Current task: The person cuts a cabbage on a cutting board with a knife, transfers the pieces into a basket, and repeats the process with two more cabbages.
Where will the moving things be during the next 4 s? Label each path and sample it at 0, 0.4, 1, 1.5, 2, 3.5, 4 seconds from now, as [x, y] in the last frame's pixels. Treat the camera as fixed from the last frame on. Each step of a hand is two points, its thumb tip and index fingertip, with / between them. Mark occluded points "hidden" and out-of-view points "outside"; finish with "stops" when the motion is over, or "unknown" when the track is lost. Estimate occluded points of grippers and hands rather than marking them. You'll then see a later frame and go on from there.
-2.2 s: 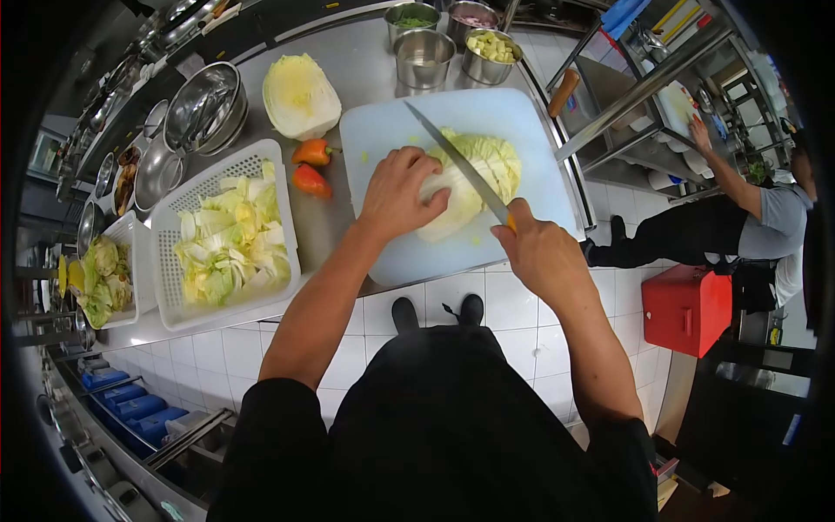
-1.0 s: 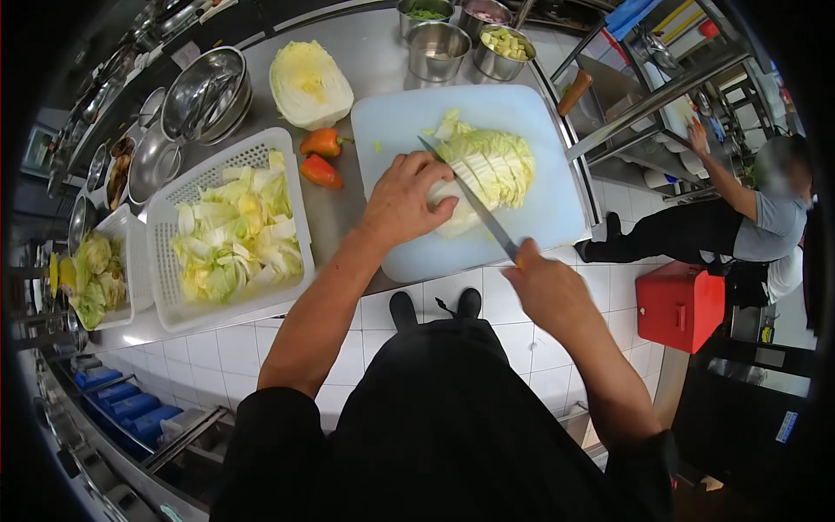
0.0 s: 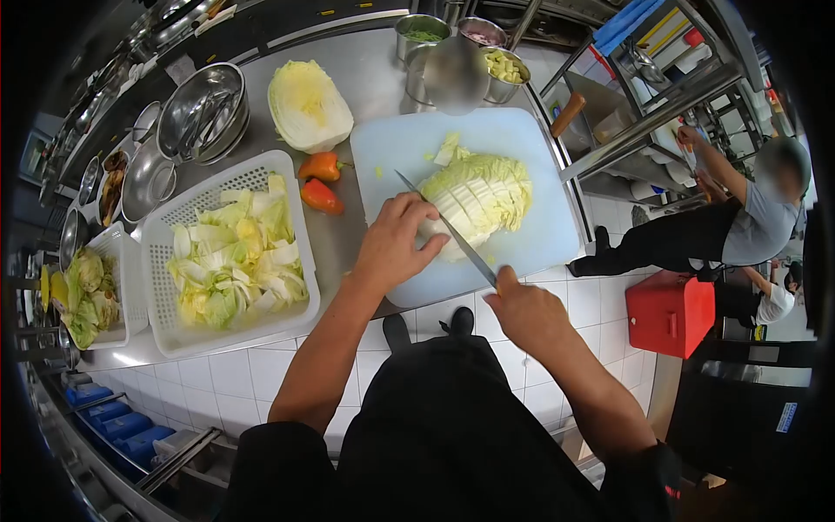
chef's knife with orange handle: [465, 245] [447, 232] [550, 168] [549, 189] stops
sliced napa cabbage half: [475, 200] [469, 202] [481, 194] [481, 194] [463, 202] [495, 167] [363, 146]
white cabbage stem end: hidden [420, 237] [417, 217] [645, 197] hidden hidden hidden
left hand: [441, 238]/[430, 213] [427, 243]/[410, 213] [416, 211]/[385, 173] [564, 246]/[573, 215] [397, 205]/[375, 180] [478, 149]/[484, 138] [292, 164]/[305, 133]
right hand: [489, 301]/[507, 289] [467, 275]/[484, 262] [561, 214]/[567, 195] [644, 209]/[655, 193] [512, 179]/[513, 148] [515, 147]/[504, 130] [357, 145]/[396, 89]

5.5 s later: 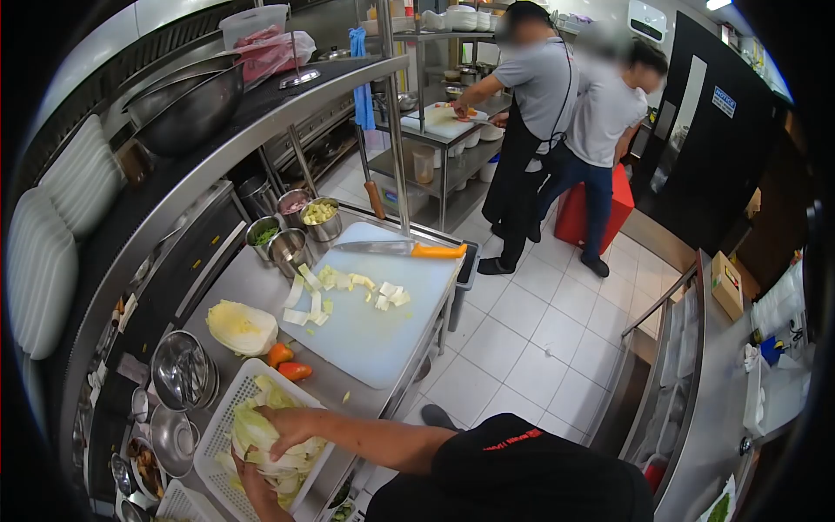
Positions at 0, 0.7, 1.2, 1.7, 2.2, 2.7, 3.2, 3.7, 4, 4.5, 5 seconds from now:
sliced napa cabbage half: [265, 437] [265, 437] [265, 436] [265, 436] [227, 437] [229, 458] [256, 456] [256, 455] [261, 450] [272, 444] [266, 428]
left hand: [252, 450]/[237, 434] [250, 448]/[237, 434] [250, 449]/[237, 435] [250, 450]/[238, 435] [223, 452]/[218, 440] [207, 462]/[203, 454] [257, 471]/[227, 450] [257, 475]/[227, 452] [256, 467]/[232, 448] [255, 445]/[243, 444] [320, 278]/[288, 286]
right hand: [278, 458]/[258, 407] [282, 456]/[257, 404] [282, 456]/[256, 405] [283, 457]/[257, 406] [248, 463]/[216, 420] [212, 440]/[212, 401] [274, 437]/[255, 426] [278, 451]/[255, 428] [274, 437]/[256, 426] [282, 417]/[263, 401] [432, 254]/[412, 242]

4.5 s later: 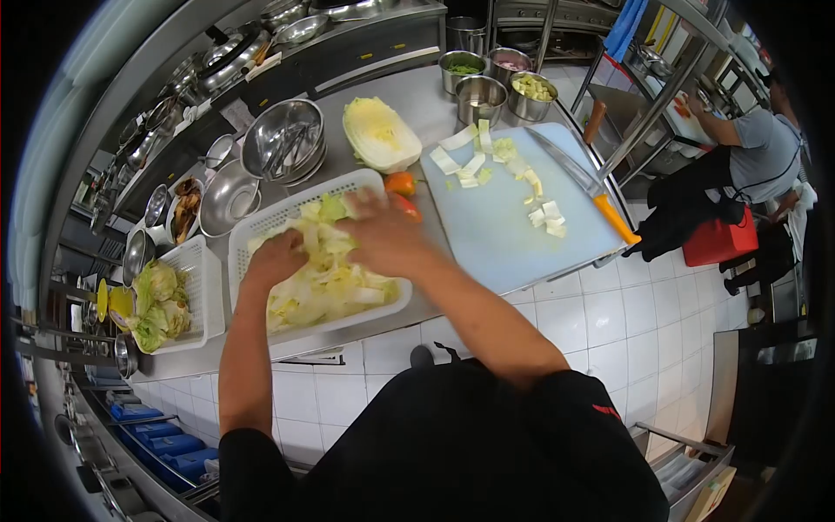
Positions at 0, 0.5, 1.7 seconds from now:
chef's knife with orange handle: [588, 185] [586, 180] [545, 214]
sliced napa cabbage half: [324, 265] [331, 249] [331, 249]
small bunch of cabbage scraps: [502, 167] [506, 171] [518, 207]
left hand: [306, 254]/[295, 245] [496, 146]/[456, 129] [540, 197]/[521, 170]
right hand: [357, 252]/[349, 222] [610, 218]/[603, 191] [561, 251]/[562, 226]

